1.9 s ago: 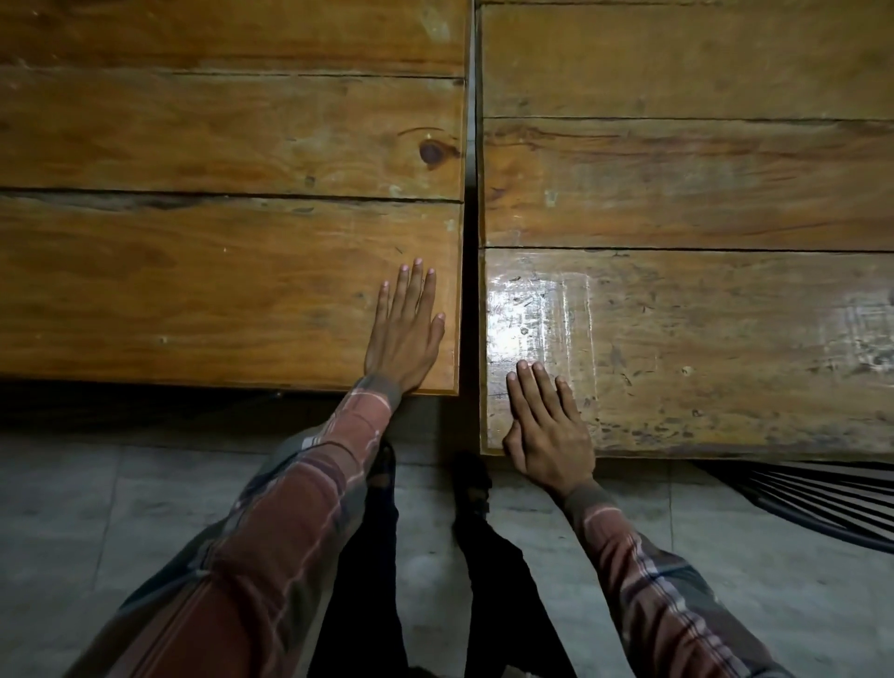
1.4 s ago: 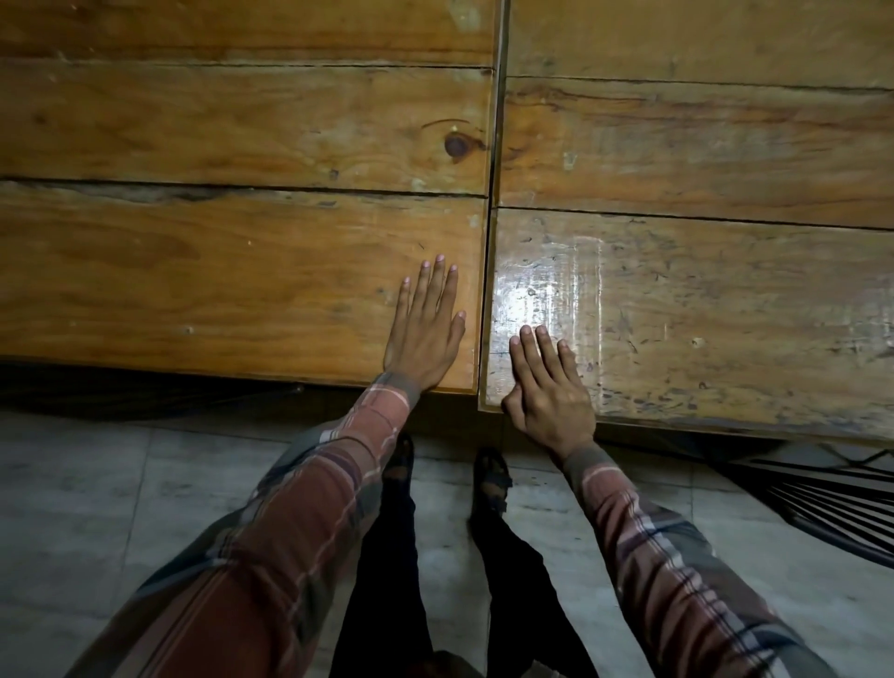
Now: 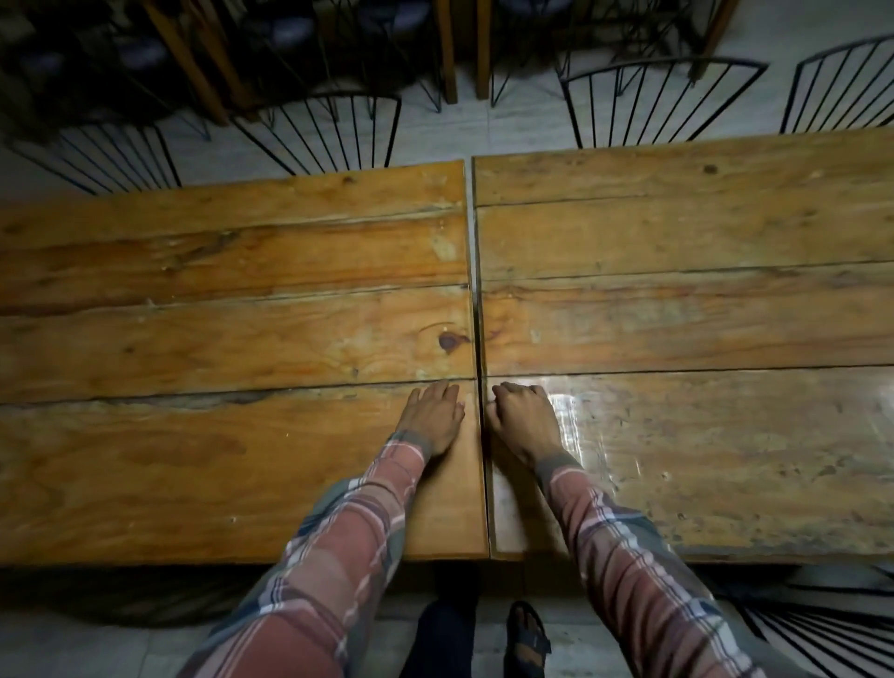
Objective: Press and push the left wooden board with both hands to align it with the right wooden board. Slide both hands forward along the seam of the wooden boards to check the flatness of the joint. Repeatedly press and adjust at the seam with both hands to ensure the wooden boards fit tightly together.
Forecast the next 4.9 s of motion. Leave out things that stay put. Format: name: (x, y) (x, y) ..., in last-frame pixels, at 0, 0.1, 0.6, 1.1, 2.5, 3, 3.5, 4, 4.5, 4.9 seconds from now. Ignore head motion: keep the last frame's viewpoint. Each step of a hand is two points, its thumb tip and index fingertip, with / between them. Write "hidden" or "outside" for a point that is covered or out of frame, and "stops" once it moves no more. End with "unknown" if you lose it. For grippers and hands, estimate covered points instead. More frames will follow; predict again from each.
worn light-brown wooden table: (705, 335) (705, 335) (705, 335) (598, 267) (633, 293) (633, 293) (633, 293) (633, 293) hidden hidden
left hand: (459, 397)/(455, 381) (454, 364)/(456, 348) (454, 204)/(453, 190) (452, 176)/(449, 162) (452, 204)/(442, 189) (455, 295)/(454, 273) (297, 316)/(291, 287) outside outside outside
right hand: (496, 400)/(500, 405) (489, 366)/(494, 369) (491, 210)/(494, 202) (487, 149)/(495, 162) (476, 199)/(485, 181) (474, 308)/(479, 277) (337, 299)/(350, 270) outside/(26, 354) outside outside

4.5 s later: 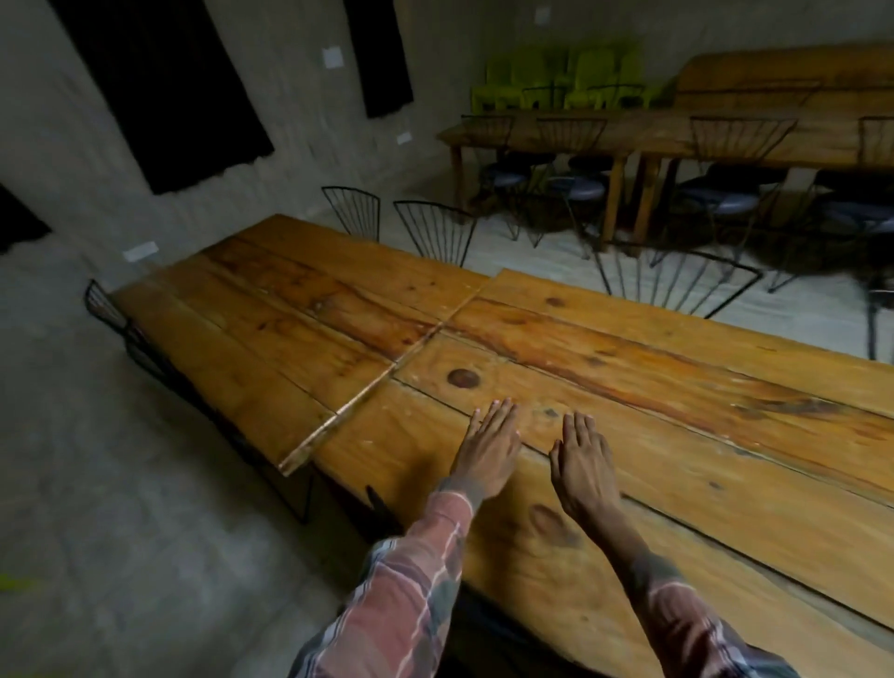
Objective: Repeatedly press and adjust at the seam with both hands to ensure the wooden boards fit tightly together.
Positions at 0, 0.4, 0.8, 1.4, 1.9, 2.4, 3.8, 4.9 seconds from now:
dark amber wooden table: (300, 315) (300, 315) (300, 315) (301, 326) (312, 330) (310, 324) (362, 268) (396, 292)
left hand: (520, 430)/(515, 400) (381, 382)/(388, 364) (326, 399)/(344, 389) (270, 440)/(298, 433) (289, 430)/(314, 422) (302, 423)/(326, 416) (460, 283)/(468, 286) (494, 264)/(496, 261)
right hand: (557, 439)/(574, 412) (402, 382)/(421, 362) (352, 413)/(375, 398) (345, 433)/(369, 416) (346, 431)/(370, 414) (345, 433)/(369, 413) (478, 289)/(482, 287) (507, 271)/(521, 269)

